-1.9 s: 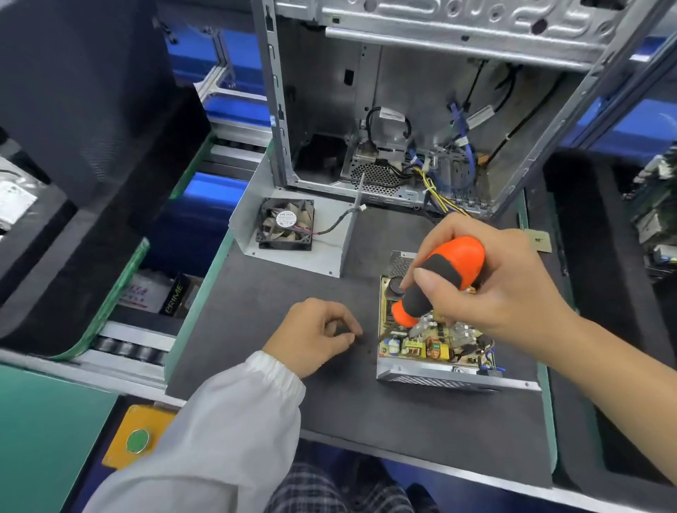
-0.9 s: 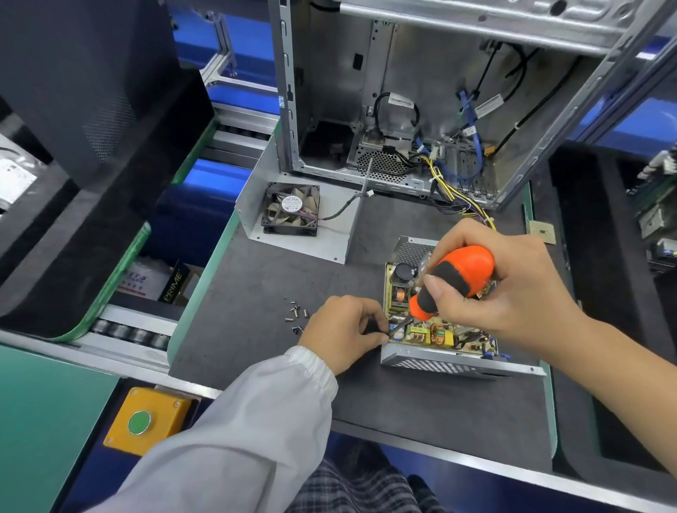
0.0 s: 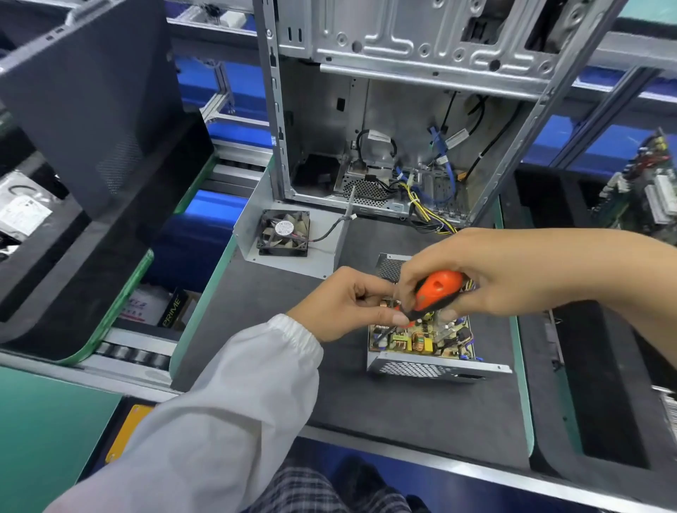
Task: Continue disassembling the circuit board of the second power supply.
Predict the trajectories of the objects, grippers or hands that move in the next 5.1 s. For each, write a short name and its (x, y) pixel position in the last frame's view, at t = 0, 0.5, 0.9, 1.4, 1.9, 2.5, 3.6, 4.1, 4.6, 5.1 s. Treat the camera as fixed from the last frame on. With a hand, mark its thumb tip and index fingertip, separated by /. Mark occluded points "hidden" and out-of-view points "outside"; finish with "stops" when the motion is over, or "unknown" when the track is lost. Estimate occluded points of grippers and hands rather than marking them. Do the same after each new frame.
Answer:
orange and black screwdriver: (428, 296) (406, 295) (411, 284) (407, 283) (404, 286) (395, 295) (398, 294) (401, 290) (399, 291) (429, 275)
left hand: (410, 317)/(415, 314) (403, 315)/(388, 313) (411, 330)/(386, 309) (413, 327)/(389, 301) (414, 334)/(406, 307) (402, 321)/(400, 306) (409, 328)/(393, 302) (406, 333)/(397, 307) (401, 327)/(393, 300) (359, 345)/(360, 341)
right hand: (430, 327)/(397, 309) (392, 296)/(404, 283) (381, 295)/(419, 261) (377, 299)/(413, 265) (372, 292)/(412, 273) (400, 297)/(389, 283) (377, 330)/(386, 281) (359, 306)/(406, 274) (373, 294)/(398, 271) (428, 257)/(438, 258)

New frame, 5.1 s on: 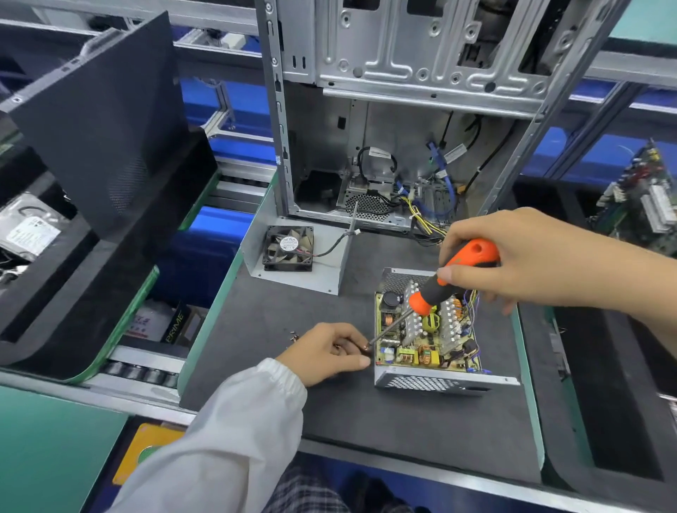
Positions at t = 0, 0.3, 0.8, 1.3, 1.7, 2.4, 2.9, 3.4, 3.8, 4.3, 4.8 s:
orange and black screwdriver: (436, 291) (448, 285) (464, 274) (518, 257) (524, 300) (523, 315) (510, 316) (514, 322) (532, 317) (526, 333) (518, 335)
left hand: (366, 359)/(367, 355) (367, 344)/(373, 342) (365, 326)/(377, 335) (397, 268)/(418, 285) (421, 276)/(439, 275) (440, 287)/(451, 303) (459, 312)/(476, 314) (480, 353)/(450, 348) (505, 353)/(496, 353) (500, 359)/(473, 338) (499, 365)/(467, 346)
right hand: (434, 274)/(444, 274) (453, 266)/(461, 267) (477, 264)/(476, 250) (517, 225)/(509, 236) (522, 271)/(521, 273) (517, 291)/(515, 291) (487, 311)/(497, 306) (499, 345)/(492, 315) (506, 344)/(541, 320) (493, 325)/(521, 314) (502, 340)/(509, 312)

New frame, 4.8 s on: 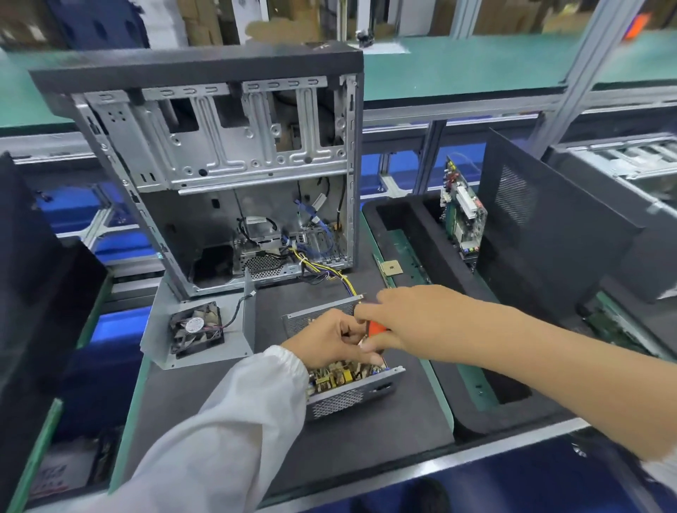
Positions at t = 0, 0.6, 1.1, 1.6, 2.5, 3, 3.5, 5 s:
orange and black screwdriver: (376, 333) (372, 328) (366, 330) (363, 327) (366, 333) (363, 321) (358, 318) (365, 327)
left hand: (380, 361)/(360, 354) (379, 357)/(370, 344) (367, 348)/(357, 338) (376, 355)/(375, 343) (370, 347)/(343, 342) (375, 348)/(356, 333) (375, 353)/(370, 331) (376, 342)/(372, 327)
right hand: (364, 342)/(367, 318) (364, 342)/(362, 311) (377, 324)/(349, 307) (336, 320)/(352, 299) (354, 335)/(360, 307) (342, 337)/(360, 305) (335, 331)/(360, 301) (352, 322)/(366, 306)

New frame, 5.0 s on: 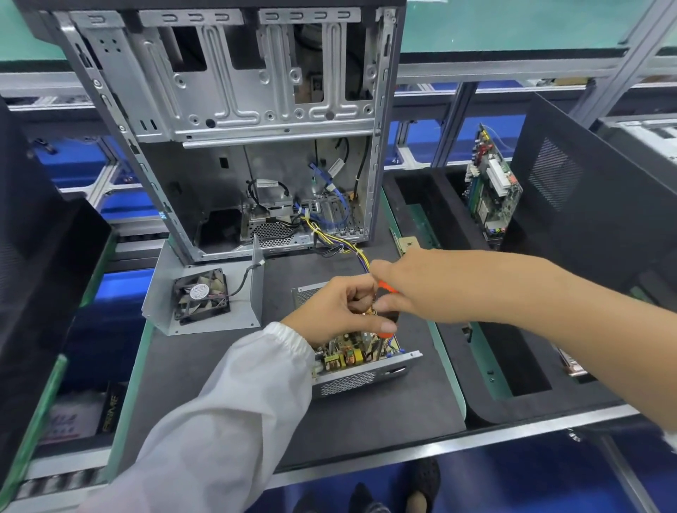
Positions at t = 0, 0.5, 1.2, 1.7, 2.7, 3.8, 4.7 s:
orange and black screwdriver: (386, 309) (379, 308) (388, 251) (386, 246) (429, 257) (420, 282) (434, 288)
left hand: (396, 325)/(392, 308) (381, 334)/(375, 308) (323, 288)/(338, 325) (331, 316)/(331, 327) (373, 350)/(365, 356) (369, 359)/(373, 350) (366, 340)/(351, 341)
right hand: (372, 303)/(388, 286) (367, 306)/(367, 288) (404, 214)/(398, 217) (398, 210)/(397, 212) (420, 235)/(434, 232) (394, 282)/(425, 278) (413, 286)/(445, 286)

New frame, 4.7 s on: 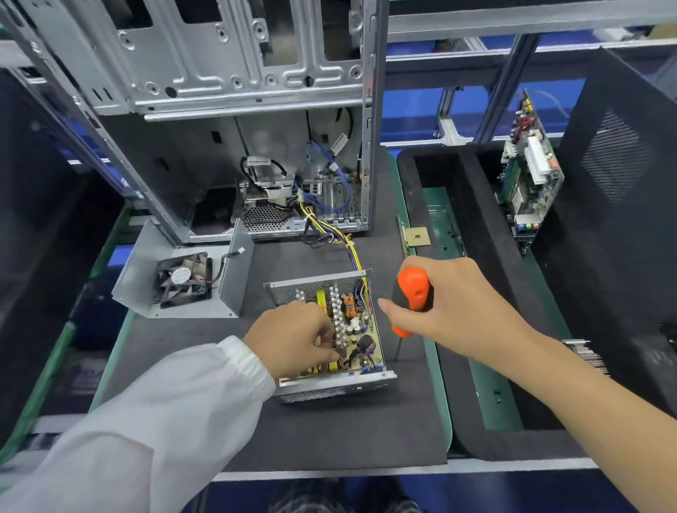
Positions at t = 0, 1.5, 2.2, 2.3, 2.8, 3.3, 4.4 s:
orange and black screwdriver: (408, 305) (393, 301) (396, 294) (405, 295) (407, 299) (393, 304) (385, 336)
left hand: (340, 347)/(320, 349) (390, 333)/(398, 328) (395, 351)/(388, 328) (388, 355)/(383, 340) (380, 362)/(359, 343) (376, 372)/(366, 344) (384, 344)/(362, 337)
right hand: (382, 299)/(422, 303) (369, 317)/(390, 289) (367, 284)/(402, 268) (376, 280)/(410, 266) (381, 283)/(416, 276) (360, 305)/(389, 283) (362, 319)/(364, 307)

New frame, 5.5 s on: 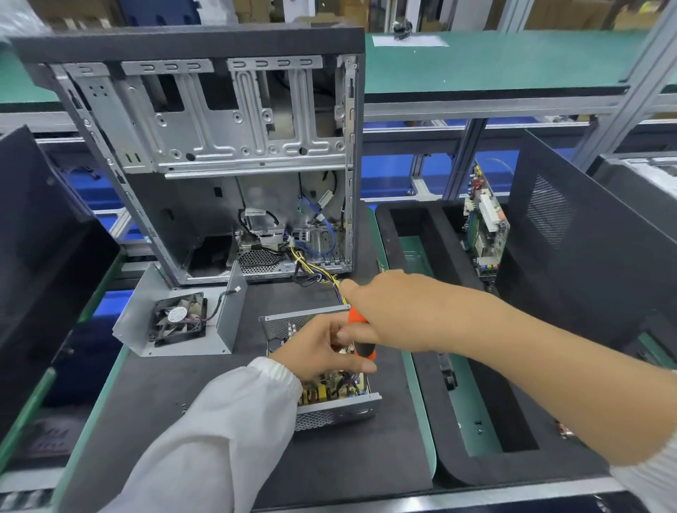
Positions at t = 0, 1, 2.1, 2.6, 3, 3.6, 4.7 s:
orange and black screwdriver: (362, 333) (365, 338) (365, 341) (365, 335) (368, 333) (366, 340) (378, 329)
left hand: (375, 368)/(375, 350) (378, 360)/(374, 346) (371, 359)/(371, 351) (372, 347)/(354, 341) (377, 350)/(364, 339) (367, 362)/(345, 350) (385, 362)/(363, 337)
right hand: (335, 330)/(354, 306) (340, 311)/(356, 291) (348, 325)/(346, 310) (359, 323)/(349, 309) (348, 307)/(352, 293) (356, 338)/(343, 329) (347, 338)/(367, 313)

